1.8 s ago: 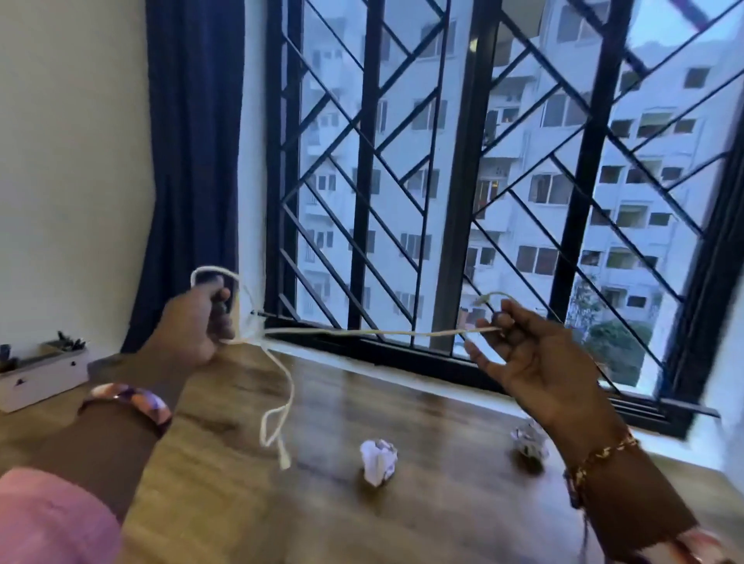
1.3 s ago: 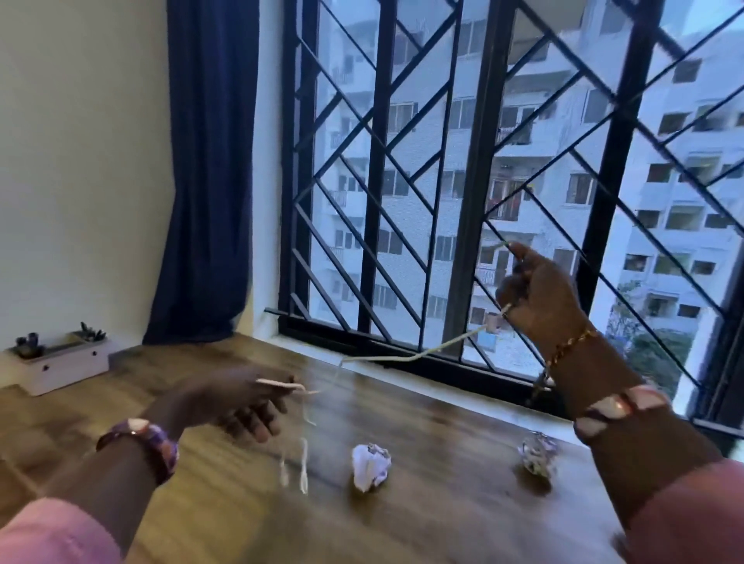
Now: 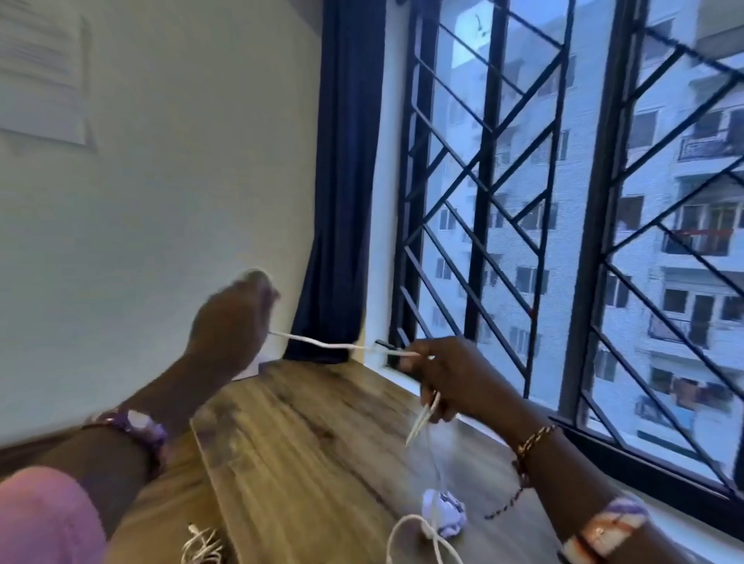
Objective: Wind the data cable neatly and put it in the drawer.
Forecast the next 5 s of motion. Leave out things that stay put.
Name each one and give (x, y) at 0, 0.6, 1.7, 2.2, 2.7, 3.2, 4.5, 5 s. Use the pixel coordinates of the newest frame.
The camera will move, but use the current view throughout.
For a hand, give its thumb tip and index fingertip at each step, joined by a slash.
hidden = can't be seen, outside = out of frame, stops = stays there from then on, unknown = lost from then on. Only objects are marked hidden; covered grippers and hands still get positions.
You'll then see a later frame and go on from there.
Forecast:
white data cable: (360, 348) (274, 266) (231, 313) (62, 561) outside (328, 442) outside outside
left hand: (269, 291)/(261, 294) (205, 201)/(189, 205) (136, 210)/(152, 229) unknown
right hand: (407, 359)/(402, 373) (317, 326)/(327, 325) (299, 362)/(341, 400) outside outside outside/(432, 411) outside (55, 285)/(111, 294)

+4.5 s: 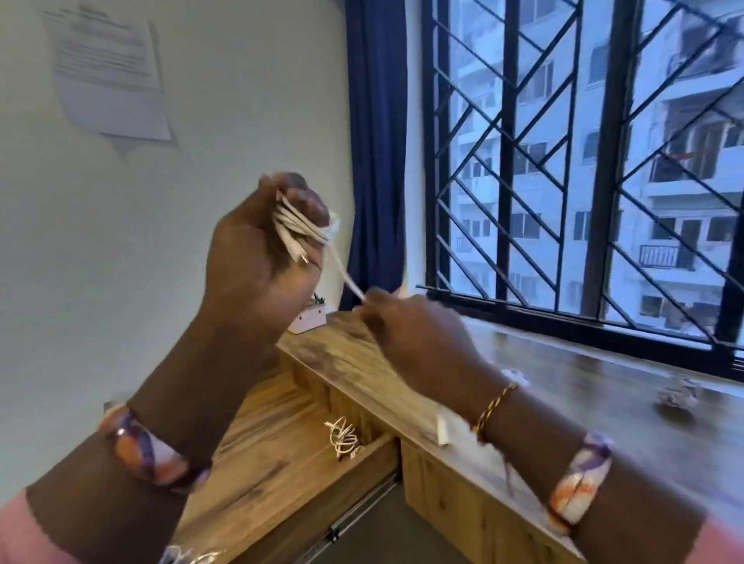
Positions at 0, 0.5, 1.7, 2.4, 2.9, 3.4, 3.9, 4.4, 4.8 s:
white data cable: (312, 229) (300, 256) (366, 227) (405, 221) (377, 282) (379, 307) (481, 346) (416, 339) (338, 299)
left hand: (291, 174)/(298, 176) (293, 230)/(291, 270) (373, 218)/(376, 222) (406, 214)/(408, 217) (383, 283)/(385, 289) (372, 303)/(367, 280) (468, 313)/(469, 315) (410, 309)/(413, 324) (345, 285)/(330, 305)
right hand: (358, 309)/(356, 308) (313, 235)/(336, 238) (374, 228)/(371, 223) (410, 217)/(411, 224) (380, 279)/(383, 264) (409, 263)/(400, 275) (475, 283)/(440, 307) (410, 342)/(396, 334) (332, 294)/(327, 276)

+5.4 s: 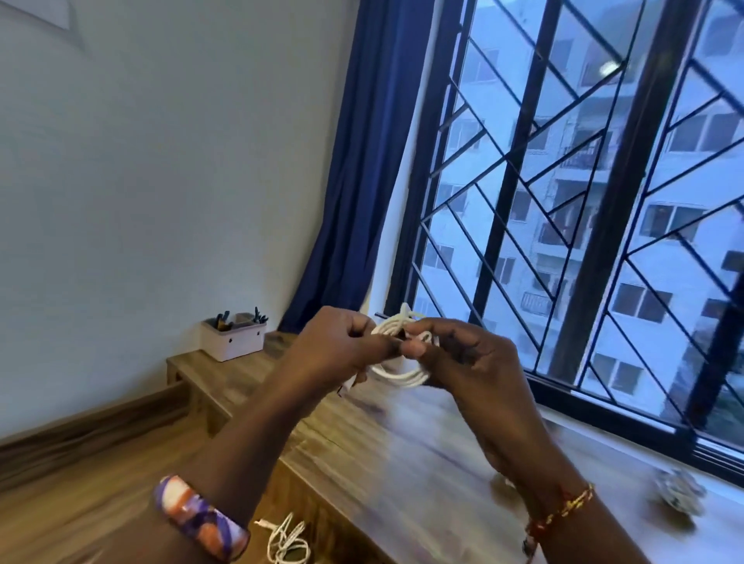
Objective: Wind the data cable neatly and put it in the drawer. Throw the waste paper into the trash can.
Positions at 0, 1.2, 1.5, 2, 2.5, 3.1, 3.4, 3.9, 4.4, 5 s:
white data cable: (402, 349) (240, 503) (259, 521) (260, 518) (262, 514) (262, 514) (262, 514) (262, 514) (262, 514) hidden
wooden drawer: (116, 488) (116, 488) (116, 488) (116, 488) (116, 488) (116, 488) (116, 488) outside (148, 537) (214, 486)
left hand: (415, 339)/(380, 356) (234, 483)/(236, 475) (254, 491)/(258, 487) (302, 464)/(300, 451) outside outside outside outside outside outside/(341, 478)
right hand: (405, 345)/(398, 328) (302, 433)/(307, 448) (302, 428)/(307, 445) (328, 450)/(325, 458) outside outside outside unknown

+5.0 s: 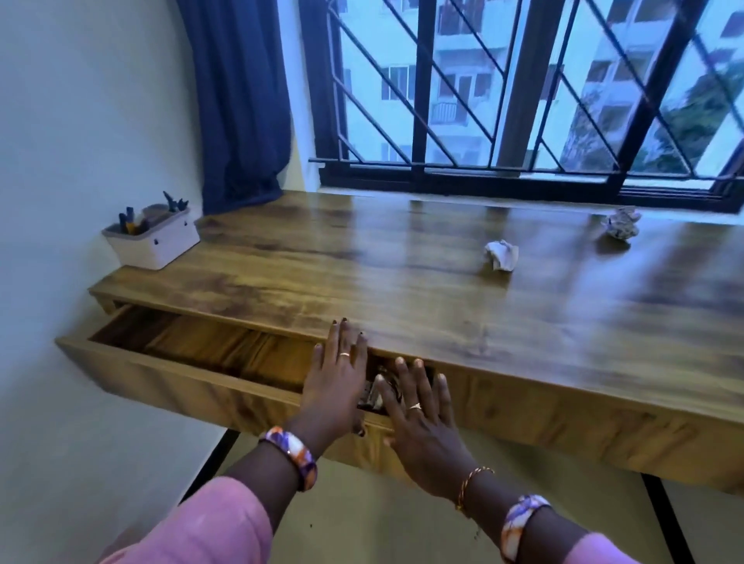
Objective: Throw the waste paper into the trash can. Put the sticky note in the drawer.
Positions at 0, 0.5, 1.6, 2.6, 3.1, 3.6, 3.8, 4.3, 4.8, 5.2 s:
white crumpled paper ball: (501, 255) (501, 255) (529, 251) (246, 359) outside hidden hidden hidden hidden hidden
printed crumpled paper ball: (621, 224) (621, 224) (609, 246) (423, 362) (158, 486) outside outside outside outside hidden
wooden drawer: (227, 378) (255, 356) hidden (242, 341) (242, 341) (242, 341) (242, 341) hidden hidden hidden
left hand: (364, 410)/(364, 322) (379, 378)/(393, 348) (535, 243)/(530, 251) (251, 324)/(255, 352) outside outside outside unknown
right hand: (389, 453)/(385, 379) (407, 379)/(402, 341) (608, 232)/(599, 219) (414, 360)/(395, 327) (39, 522)/(17, 460) outside outside outside outside outside

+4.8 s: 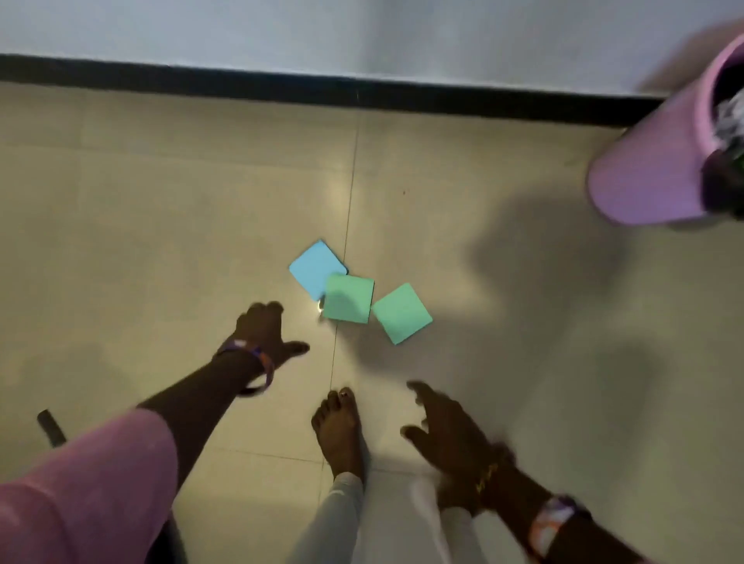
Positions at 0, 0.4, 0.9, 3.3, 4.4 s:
blue sticky note pad: (317, 269) (324, 266) (295, 301) hidden hidden
green sticky notes: (374, 306) (364, 299) (350, 315) hidden hidden
left hand: (307, 345)/(277, 308) (318, 278)/(305, 245) (287, 317)/(282, 320) unknown
right hand: (402, 426)/(410, 372) (369, 305)/(401, 271) (335, 287)/(354, 271) unknown

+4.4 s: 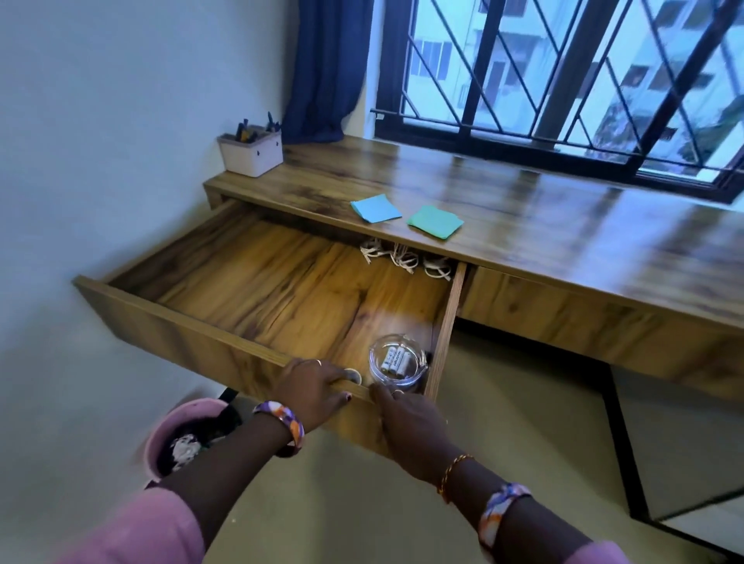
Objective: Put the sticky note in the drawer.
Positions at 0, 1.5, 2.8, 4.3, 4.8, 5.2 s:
white data cable: (373, 249) (408, 261) (356, 269) stops
wooden drawer: (279, 308) (360, 302) (360, 302) (360, 302) (360, 302) (259, 331)
blue sticky note pad: (375, 208) (375, 208) (289, 306) (137, 337) (121, 331) (142, 332)
green sticky notes: (436, 221) (436, 221) (408, 273) (176, 304) stops
left hand: (357, 393)/(359, 376) (419, 255)/(416, 262) (279, 311)/(260, 320) (151, 353)/(144, 356) (163, 332)/(150, 336) (283, 473)/(284, 411)
right hand: (379, 419)/(371, 379) (493, 267)/(479, 270) (411, 279)/(410, 263) (200, 314)/(198, 294) (213, 341)/(200, 327) (280, 427)/(275, 433)

